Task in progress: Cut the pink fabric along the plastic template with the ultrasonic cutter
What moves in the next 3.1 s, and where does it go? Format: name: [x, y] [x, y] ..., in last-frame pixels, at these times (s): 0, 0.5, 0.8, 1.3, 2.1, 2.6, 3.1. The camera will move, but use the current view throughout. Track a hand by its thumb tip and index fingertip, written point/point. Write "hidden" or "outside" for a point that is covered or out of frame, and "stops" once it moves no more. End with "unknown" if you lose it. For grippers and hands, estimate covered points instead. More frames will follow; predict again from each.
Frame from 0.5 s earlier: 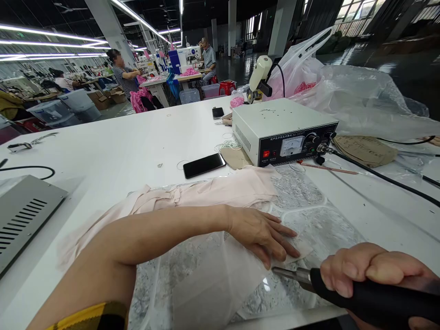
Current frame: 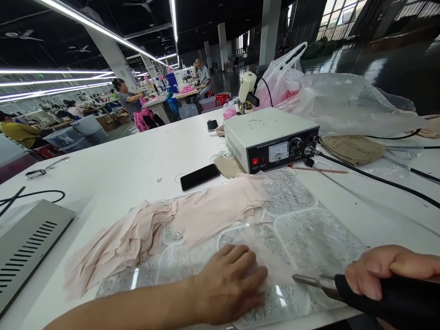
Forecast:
black handheld ultrasonic cutter: hidden [415, 277] [413, 267] [394, 259] [369, 256] [360, 248] [352, 245]
sheer pale pink fabric piece: [256, 266] [283, 281] [281, 284] [271, 282] [277, 279] stops
left hand: [268, 308]/[266, 272] [263, 303]/[270, 274] [257, 294]/[265, 274] [261, 269]/[261, 265] [267, 271]/[260, 263] [268, 273]/[262, 265] [268, 275]/[263, 266]

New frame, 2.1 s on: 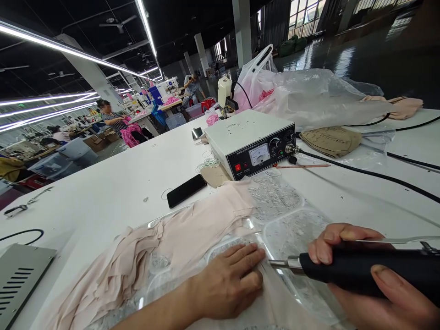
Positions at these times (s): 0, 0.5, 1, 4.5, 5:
black handheld ultrasonic cutter: [357, 268] [346, 259] [339, 256] hidden hidden
sheer pale pink fabric piece: [272, 301] [272, 303] [271, 302] [289, 316] [289, 316]
left hand: [261, 292]/[254, 282] [263, 293]/[257, 283] [263, 295]/[258, 285] [287, 321]/[281, 276] [288, 322]/[283, 279]
right hand: [375, 264]/[352, 240] [367, 257]/[352, 237] [362, 257]/[345, 236] unknown

